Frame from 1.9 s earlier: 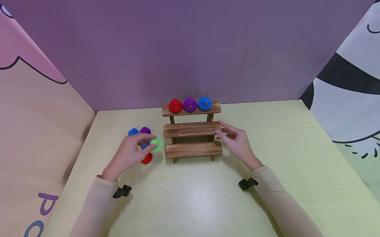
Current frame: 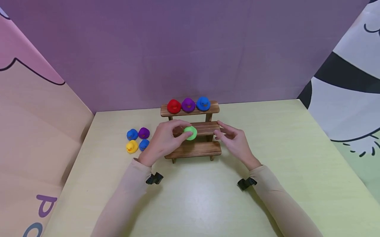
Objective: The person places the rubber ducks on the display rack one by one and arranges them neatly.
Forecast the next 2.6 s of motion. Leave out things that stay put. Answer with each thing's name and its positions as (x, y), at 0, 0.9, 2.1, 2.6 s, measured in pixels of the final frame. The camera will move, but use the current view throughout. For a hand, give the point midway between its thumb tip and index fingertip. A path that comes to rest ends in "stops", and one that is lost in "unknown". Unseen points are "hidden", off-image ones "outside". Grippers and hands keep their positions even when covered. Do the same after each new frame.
green rubber duck: (191, 133) (205, 126) stops
left hand: (199, 131) (215, 125) (211, 124) (191, 127)

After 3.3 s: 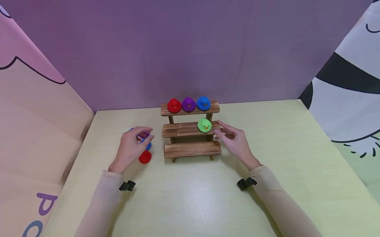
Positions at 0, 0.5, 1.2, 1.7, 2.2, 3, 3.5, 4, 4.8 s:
yellow rubber duck: hidden (132, 146) (132, 146) (132, 146) (132, 145) (138, 140) (144, 138) (150, 135) (165, 130)
left hand: (162, 133) (146, 140) (141, 144) (141, 143) (141, 142) (147, 139) (152, 136) (158, 133) (173, 129)

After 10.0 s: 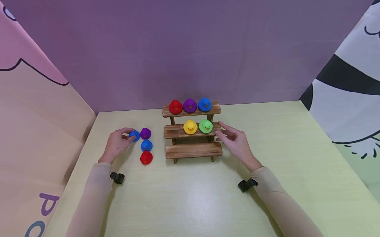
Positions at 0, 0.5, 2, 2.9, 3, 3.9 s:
blue rubber duck: (134, 136) (133, 136) (142, 135) (152, 132) (154, 132) (167, 130)
left hand: (144, 133) (143, 133) (152, 133) (162, 131) (164, 131) (177, 128)

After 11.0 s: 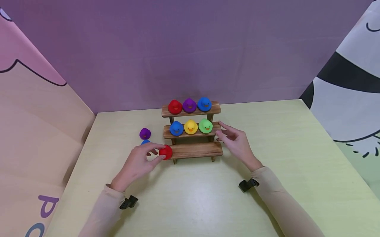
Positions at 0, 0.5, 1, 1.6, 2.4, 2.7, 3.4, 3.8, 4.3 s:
red rubber duck: (166, 152) (174, 151) (186, 150) (197, 149) (205, 148) stops
left hand: (173, 151) (182, 150) (192, 149) (203, 148) (212, 147) (213, 146) (214, 146) (214, 146) (203, 148)

